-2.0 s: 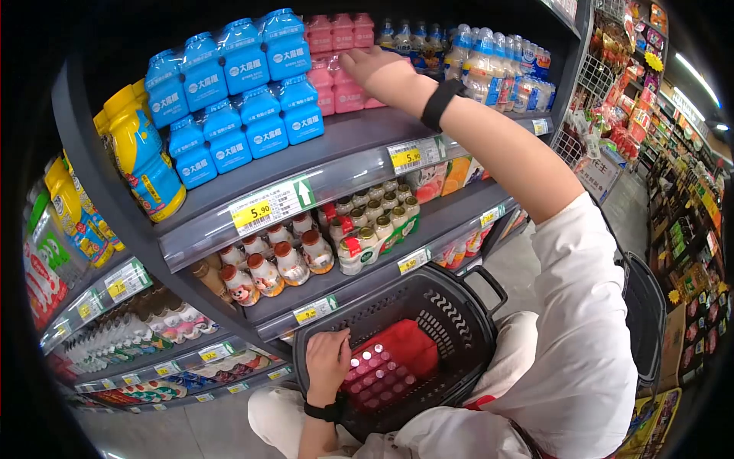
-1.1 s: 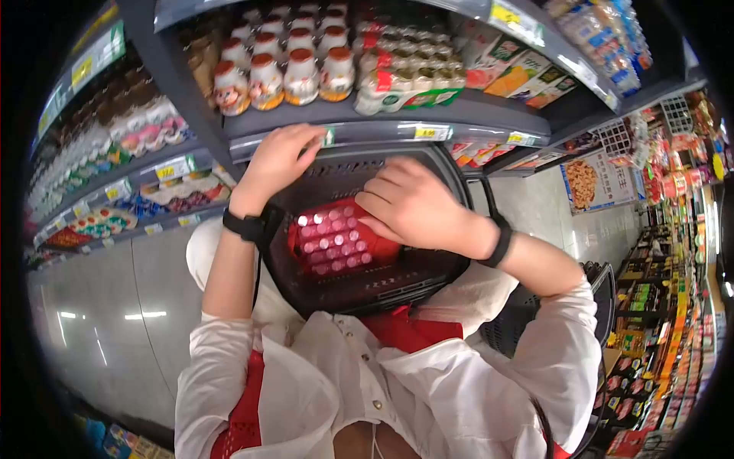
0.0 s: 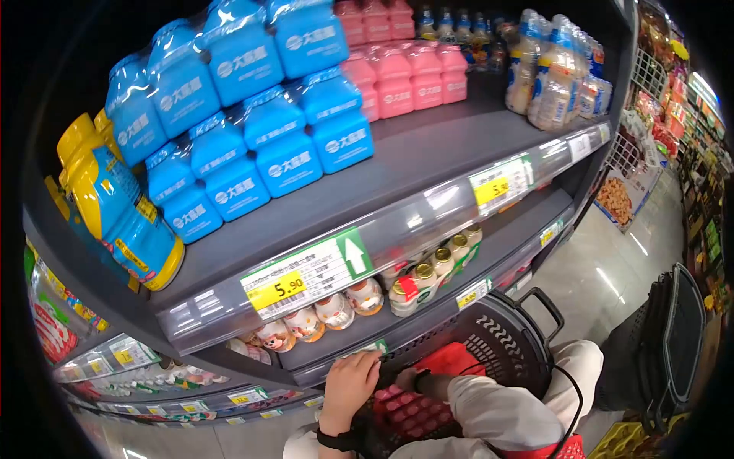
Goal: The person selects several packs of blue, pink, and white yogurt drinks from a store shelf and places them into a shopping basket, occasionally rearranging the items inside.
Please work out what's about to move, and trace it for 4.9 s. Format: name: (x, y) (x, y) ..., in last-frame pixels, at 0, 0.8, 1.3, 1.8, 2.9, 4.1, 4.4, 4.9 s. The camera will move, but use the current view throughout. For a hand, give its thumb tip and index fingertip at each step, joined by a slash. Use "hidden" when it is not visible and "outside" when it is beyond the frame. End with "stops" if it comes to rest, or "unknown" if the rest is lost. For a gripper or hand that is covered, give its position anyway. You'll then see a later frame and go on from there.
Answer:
pink yogurt drink four-pack: (396, 391) (510, 404) (544, 410) (520, 417) (372, 21) (377, 17) stops
left hand: (378, 365)/(377, 356) (465, 426)/(451, 387) (466, 448)/(469, 412) outside/(452, 429) (370, 382)/(363, 369) (369, 377)/(364, 366) (332, 387)/(329, 377) (312, 405)/(308, 394)
right hand: (405, 390)/(407, 387) (572, 410)/(580, 387) (591, 404)/(624, 369) (554, 401)/(591, 378) (375, 20)/outside (401, 46)/outside (529, 330)/(541, 316) (436, 395)/(431, 387)

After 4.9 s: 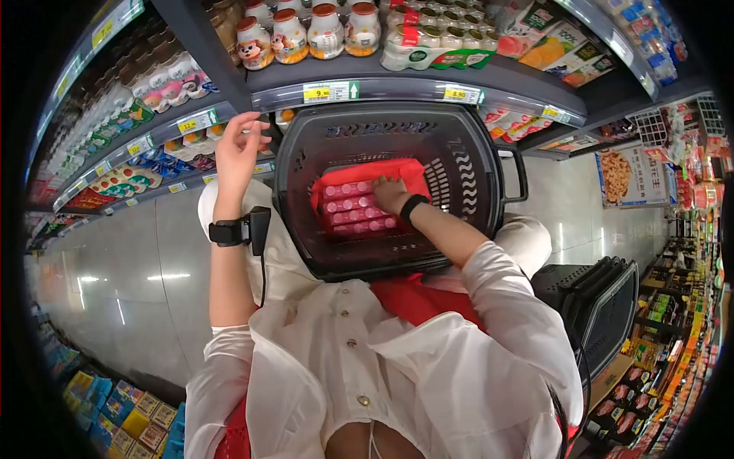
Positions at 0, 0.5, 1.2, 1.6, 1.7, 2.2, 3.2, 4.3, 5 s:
pink yogurt drink four-pack: (353, 189) (351, 195) (361, 169) (381, 158) (387, 156) (461, 127) hidden hidden hidden
left hand: (257, 124)/(258, 114) (278, 101)/(286, 93) (271, 96)/(285, 92) (329, 146)/(341, 126) (332, 149)/(345, 138) (386, 125)/(401, 83) unknown
right hand: (378, 194)/(376, 186) (371, 194)/(369, 183) (373, 168)/(381, 159) (425, 137)/(419, 140) (432, 140)/(432, 127) (501, 162)/(518, 69) unknown

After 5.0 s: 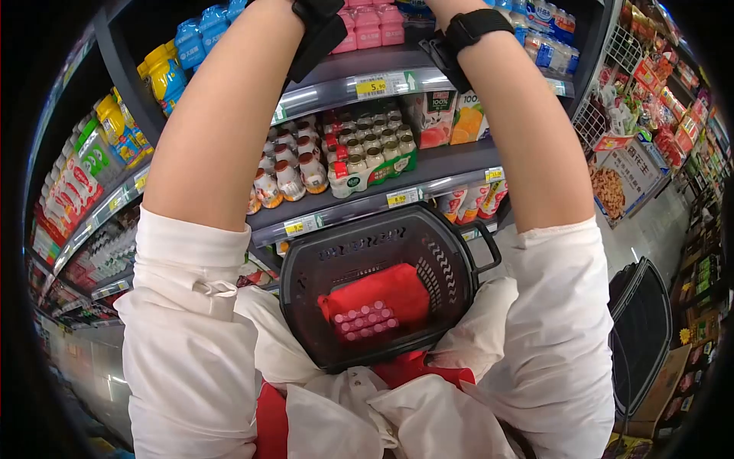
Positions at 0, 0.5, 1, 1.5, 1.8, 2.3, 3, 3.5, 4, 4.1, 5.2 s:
green-wrapped pack of gold-capped white bottles: (374, 169) (374, 169) (374, 169) (374, 169) (374, 169) (374, 169) (374, 169) (374, 169) (370, 168) (370, 168) (384, 148)

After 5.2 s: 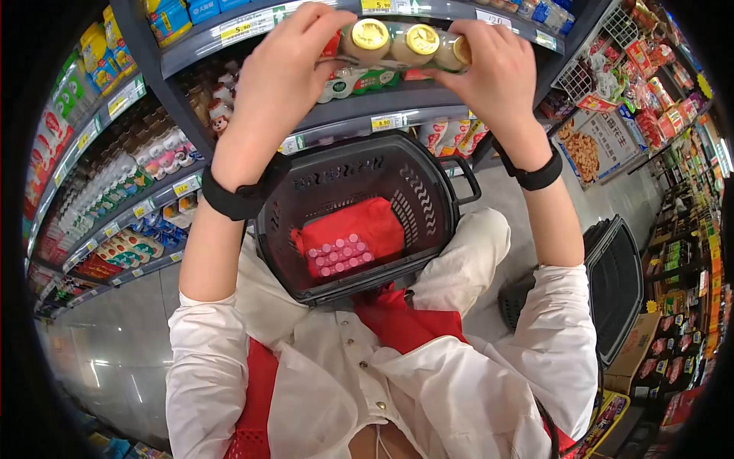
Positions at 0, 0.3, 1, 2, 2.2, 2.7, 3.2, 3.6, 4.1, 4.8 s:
green-wrapped pack of gold-capped white bottles: (396, 48) (369, 68) (361, 88) (362, 90) (362, 90) (362, 90) (371, 86) (371, 85) (367, 89) (366, 90)
pack of orange-capped white cartoon bottles: (222, 117) (222, 117) (222, 117) (222, 117) (222, 117) (222, 117) (222, 117) (222, 117) (222, 117) (288, 92)
left hand: (333, 61)/(351, 21) (336, 84)/(340, 55) (338, 100)/(337, 69) (339, 212)/(335, 197) (351, 221)/(346, 206) (359, 227)/(353, 212) (353, 98)/(350, 59) (361, 97)/(354, 61) (361, 84)/(339, 57) (291, 104)/(285, 71)
right hand: (432, 68)/(451, 32) (400, 78)/(407, 46) (375, 94)/(386, 63) (351, 185)/(349, 156) (356, 192)/(354, 165) (358, 205)/(356, 173) (370, 194)/(373, 159) (363, 194)/(364, 157) (368, 194)/(370, 156) (366, 201)/(366, 164)

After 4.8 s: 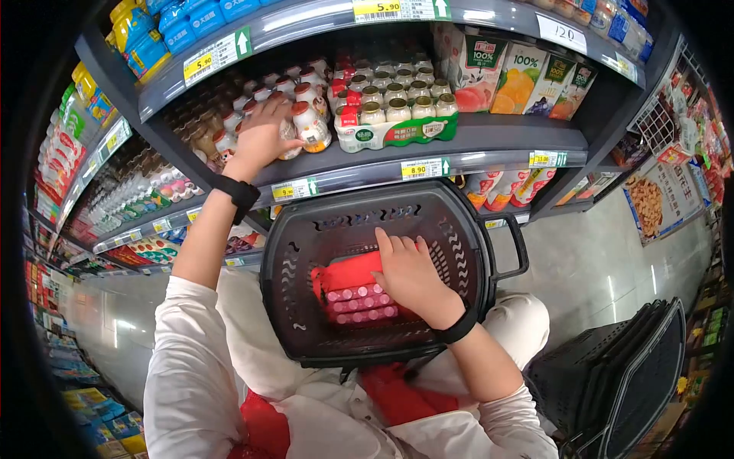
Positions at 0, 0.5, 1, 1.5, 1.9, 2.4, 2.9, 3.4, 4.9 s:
pink yogurt drink four-pack: (354, 293) (354, 293) (354, 293) (354, 293) (354, 293) (351, 305) (337, 276) (338, 248) outside
left hand: (302, 141)/(293, 101) (313, 129)/(300, 102) (265, 136)/(265, 116) (322, 186)/(327, 159) (327, 229)/(331, 220) (303, 211)/(305, 202) (308, 204)/(308, 198) (340, 257)/(347, 237) (216, 173)/(282, 180)
right hand: (378, 273)/(383, 228) (379, 275)/(384, 235) (379, 283)/(382, 242) (392, 273)/(400, 236) (395, 287)/(396, 263) (363, 295)/(364, 288) (353, 278)/(355, 271) (374, 251)/(361, 222) outside

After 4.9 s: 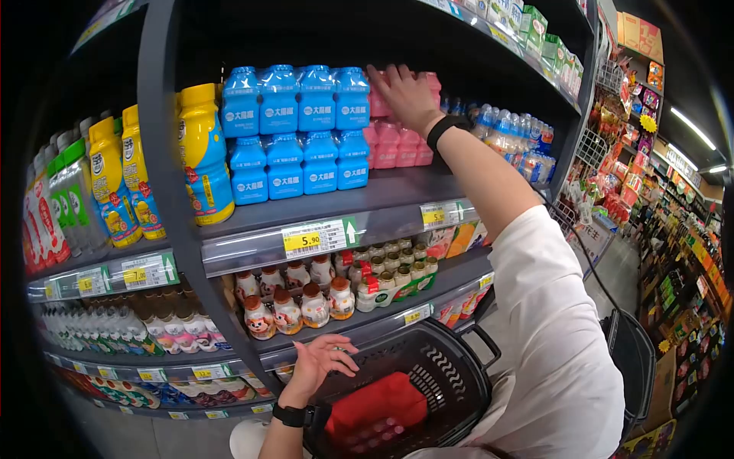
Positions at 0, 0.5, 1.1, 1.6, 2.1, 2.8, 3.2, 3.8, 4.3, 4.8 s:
pink yogurt drink four-pack: (404, 94) (397, 99) (395, 99) (399, 97) (401, 99) (406, 151) (406, 151) (422, 172) (421, 168) (405, 149)
left hand: (292, 339)/(348, 340) (312, 342)/(356, 341) (330, 342)/(366, 344) (343, 341)/(373, 345) (344, 342)/(375, 346) (352, 347)/(379, 349) (362, 347)/(384, 351) (371, 351)/(389, 356) (368, 358)/(387, 359) (380, 363)/(395, 363)
right hand: (391, 97)/(374, 66) (394, 92)/(378, 69) (398, 111)/(385, 68) (411, 116)/(395, 66) (407, 105)/(394, 73) (402, 115)/(393, 113) (398, 130)/(400, 118) (412, 186)/(404, 155) (412, 194)/(401, 136) (405, 154)/(397, 123)

